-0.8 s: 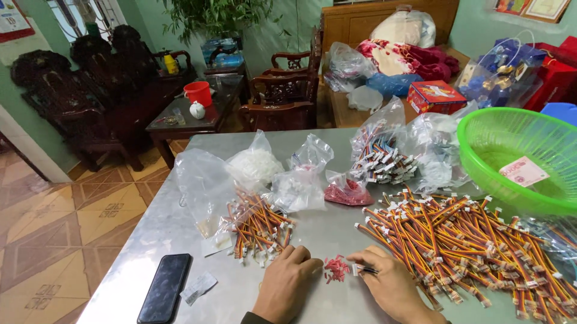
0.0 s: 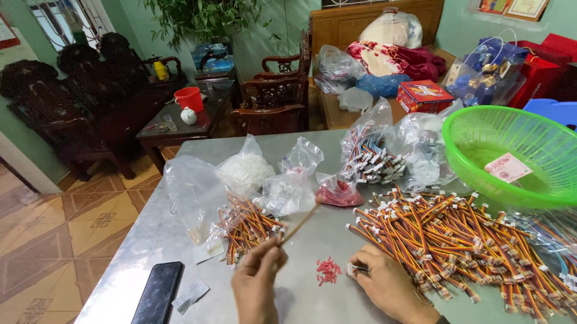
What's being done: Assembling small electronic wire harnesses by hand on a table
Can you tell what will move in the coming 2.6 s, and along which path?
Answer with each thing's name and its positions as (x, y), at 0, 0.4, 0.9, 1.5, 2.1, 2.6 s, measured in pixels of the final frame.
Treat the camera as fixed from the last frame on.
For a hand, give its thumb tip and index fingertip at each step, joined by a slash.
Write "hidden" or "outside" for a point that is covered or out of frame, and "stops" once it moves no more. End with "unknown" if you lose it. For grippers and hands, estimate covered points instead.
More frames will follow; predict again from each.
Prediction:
orange wire harness with white plugs: (300, 224) (332, 239) (340, 246) (361, 268) (358, 265) (354, 263)
white connector with short black leads: (357, 268) (359, 268) (360, 276) (350, 285) (351, 271) hidden
left hand: (276, 250)/(276, 240) (303, 263)/(302, 257) (309, 265)/(308, 259) (329, 276)/(329, 270) (326, 273)/(327, 269) (334, 277)/(333, 273)
right hand: (355, 272)/(351, 272) (365, 271)/(345, 256) (352, 268)/(341, 258) (349, 280)/(330, 272) (346, 275)/(345, 276) (342, 277)/(351, 284)

